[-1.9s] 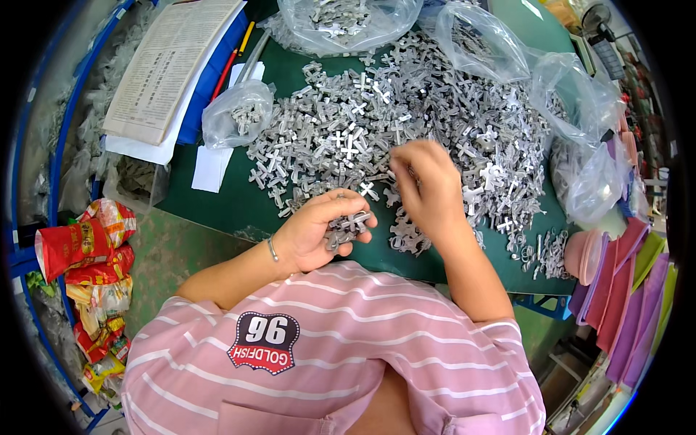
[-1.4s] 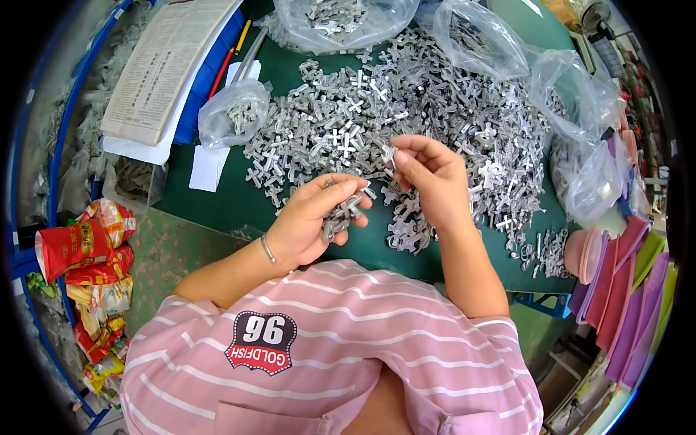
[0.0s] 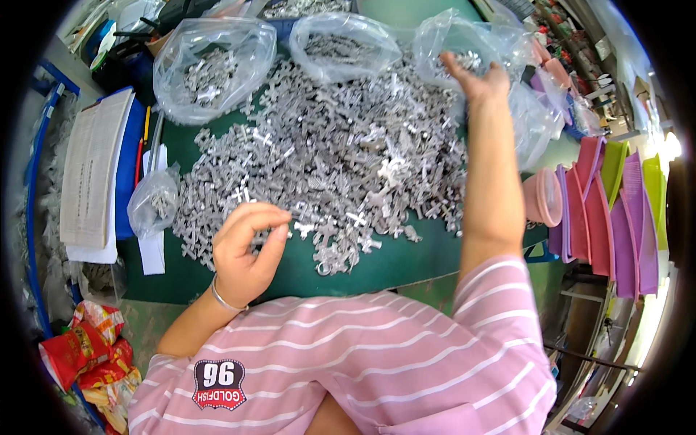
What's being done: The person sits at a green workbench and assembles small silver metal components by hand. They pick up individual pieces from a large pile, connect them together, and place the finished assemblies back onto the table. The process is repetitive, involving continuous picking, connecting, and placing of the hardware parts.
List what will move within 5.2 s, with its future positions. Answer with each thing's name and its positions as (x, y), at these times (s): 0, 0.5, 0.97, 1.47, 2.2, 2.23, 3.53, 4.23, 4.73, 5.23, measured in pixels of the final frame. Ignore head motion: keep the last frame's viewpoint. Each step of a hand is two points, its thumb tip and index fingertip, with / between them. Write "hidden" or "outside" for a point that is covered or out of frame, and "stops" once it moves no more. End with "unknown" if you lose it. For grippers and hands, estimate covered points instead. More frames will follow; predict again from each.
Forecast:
silver metal cross: hidden hidden (339, 183) (307, 232) (226, 212) (226, 212) hidden hidden hidden hidden
left hand: (278, 227)/(283, 220) (271, 220)/(274, 213) (290, 233)/(291, 219) (290, 235)/(294, 227) (216, 220)/(214, 215) (195, 219)/(193, 213) (249, 245)/(252, 236) (232, 241)/(252, 251) (252, 249)/(255, 241) (239, 252)/(254, 254)
right hand: (481, 58)/(465, 53) (384, 149)/(391, 131) (349, 180)/(347, 170) (325, 224)/(314, 222) (335, 233)/(327, 227) (336, 231)/(329, 226) (278, 222)/(273, 220) (271, 207)/(266, 197) (276, 227)/(270, 225) (271, 222)/(269, 214)

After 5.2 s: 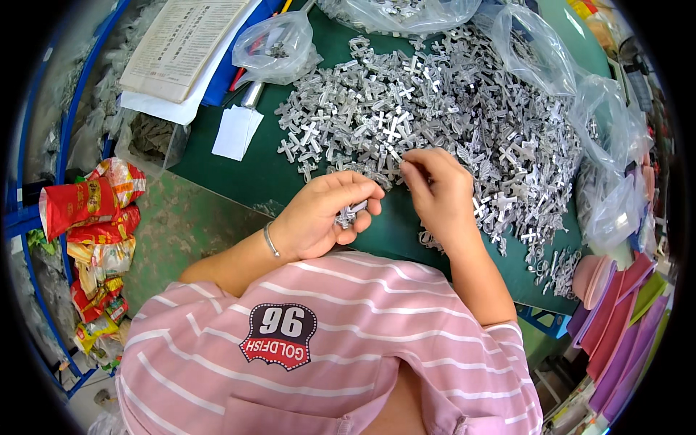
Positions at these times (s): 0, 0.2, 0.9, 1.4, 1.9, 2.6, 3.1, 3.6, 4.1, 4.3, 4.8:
bunch of silver metal crosses: (350, 214) (345, 217) (346, 209) (347, 203) (351, 206) (357, 209) (353, 214) (355, 201) (334, 206) (331, 202) (326, 189)
silver metal cross: hidden hidden hidden hidden (385, 186) (369, 203) hidden hidden hidden hidden hidden
silver metal cross: hidden hidden hidden hidden hidden hidden (404, 177) (397, 199) hidden hidden hidden
left hand: (364, 181)/(378, 192) (366, 188)/(374, 191) (367, 181)/(373, 175) (352, 160)/(374, 181) (369, 190)/(372, 190) (370, 177)/(383, 190) (371, 195)/(374, 194) (380, 196)/(384, 194) (345, 180)/(353, 188) (343, 177)/(345, 181) (352, 182)/(353, 180)
right hand: (407, 168)/(409, 160) (401, 163)/(406, 159) (402, 174)/(392, 168) (409, 175)/(406, 166) (402, 188)/(406, 185) (412, 202)/(407, 195) (415, 191)/(415, 177) (410, 205)/(404, 194) (378, 152)/(376, 145) (386, 151)/(387, 145) (384, 180)/(379, 168)

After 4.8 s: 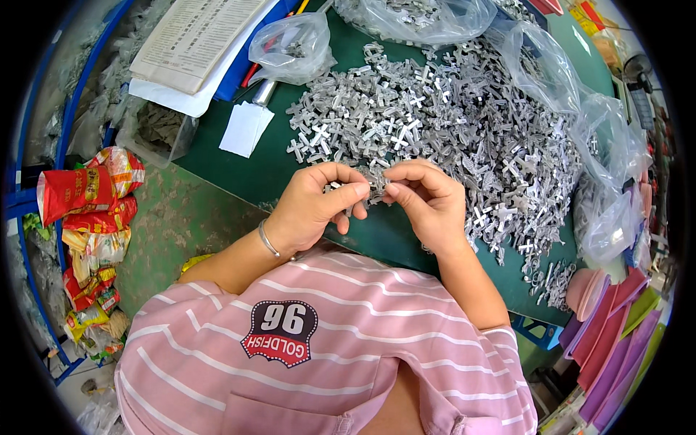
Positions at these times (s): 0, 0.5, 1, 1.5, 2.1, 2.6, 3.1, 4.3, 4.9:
bunch of silver metal crosses: (335, 191) (339, 192) (347, 203) (296, 124) (349, 190) (351, 198) (328, 186) (340, 191) (349, 202)
silver metal cross: hidden hidden hidden hidden hidden hidden hidden (379, 182) (392, 189)
left hand: (361, 185)/(362, 184) (365, 189)/(368, 189) (371, 202)/(372, 205) (304, 90)/(316, 95) (376, 189)/(376, 187) (377, 188)/(379, 192) (338, 152)/(348, 159) (364, 185)/(367, 178) (372, 191)/(378, 187)
right hand: (392, 186)/(389, 174) (405, 187)/(400, 173) (409, 185)/(400, 173) (424, 175)/(422, 166) (410, 180)/(400, 172) (421, 181)/(404, 174) (401, 180)/(402, 170) (395, 184)/(395, 175) (414, 186)/(411, 173)

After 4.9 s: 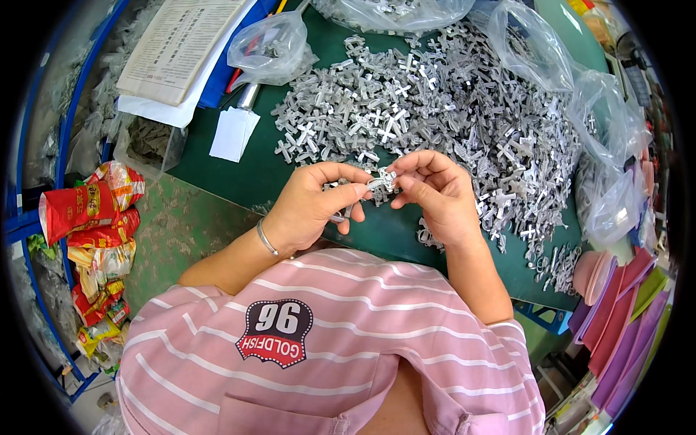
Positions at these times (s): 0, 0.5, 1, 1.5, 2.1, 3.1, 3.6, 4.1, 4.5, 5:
bunch of silver metal crosses: (339, 199) (336, 203) (346, 209) (350, 208) (350, 208) (349, 209) (350, 209) (352, 215) (356, 205) (357, 210)
silver metal cross: hidden hidden hidden (390, 193) (368, 201) hidden hidden hidden hidden hidden
silver metal cross: hidden hidden hidden hidden hidden hidden hidden hidden (398, 157) (391, 187)
left hand: (361, 186)/(368, 181) (348, 175)/(358, 173) (361, 183)/(362, 184) (370, 196)/(372, 195) (366, 182)/(376, 186) (374, 195)/(376, 195) (377, 200)/(376, 198) (365, 180)/(378, 192) (362, 169)/(377, 185) (368, 178)/(378, 187)
right hand: (404, 178)/(400, 164) (411, 191)/(403, 172) (405, 187)/(400, 174) (410, 197)/(411, 188) (407, 205)/(405, 200) (408, 195)/(414, 187) (403, 198)/(417, 183) (406, 203)/(408, 198) (411, 167)/(410, 151) (411, 178)/(402, 166)

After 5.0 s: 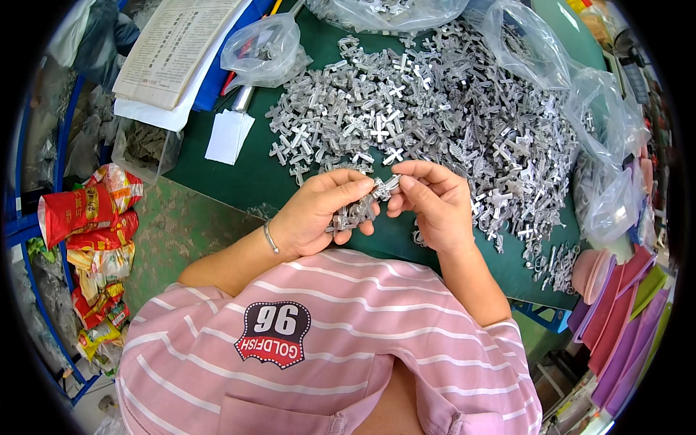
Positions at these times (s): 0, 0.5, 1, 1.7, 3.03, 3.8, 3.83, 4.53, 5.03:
bunch of silver metal crosses: (351, 212) (349, 209) (360, 157) (578, 131) hidden hidden hidden hidden hidden
left hand: (362, 179)/(372, 188) (356, 174)/(371, 184) (372, 148)/(381, 144) (372, 156)/(374, 152) (349, 185)/(378, 197) (361, 192)/(366, 184) (361, 192)/(366, 185) (363, 184)/(367, 179) (299, 79)/(299, 69)
right hand: (405, 179)/(396, 167) (404, 185)/(400, 188) (412, 176)/(399, 166) (590, 132)/(587, 118) (379, 219)/(378, 202) (394, 191)/(383, 185) (395, 192)/(384, 184) (400, 200)/(392, 189) (391, 201)/(390, 181)

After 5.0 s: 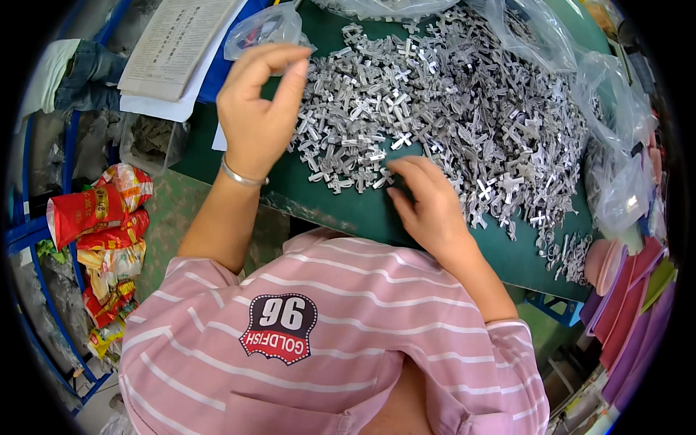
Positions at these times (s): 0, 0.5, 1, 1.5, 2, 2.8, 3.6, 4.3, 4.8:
silver metal cross: hidden (397, 184) (394, 176) (368, 203) hidden hidden hidden hidden hidden
silver metal cross: hidden hidden hidden hidden hidden hidden (427, 155) (410, 172) (363, 209)
left hand: (301, 64)/(300, 54) (379, 189)/(383, 181) (376, 187)/(378, 176) (369, 167)/(387, 181) (378, 186)/(385, 184) (384, 188)/(389, 184) (387, 188)/(393, 188) (385, 181)/(393, 183) (383, 183)/(392, 190)
right hand: (400, 187)/(398, 166) (402, 190)/(408, 165) (413, 176)/(408, 164) (418, 189)/(413, 183) (436, 169)/(438, 158) (426, 165)/(412, 172) (432, 161)/(440, 144) (415, 188)/(423, 161) (409, 135)/(412, 119)

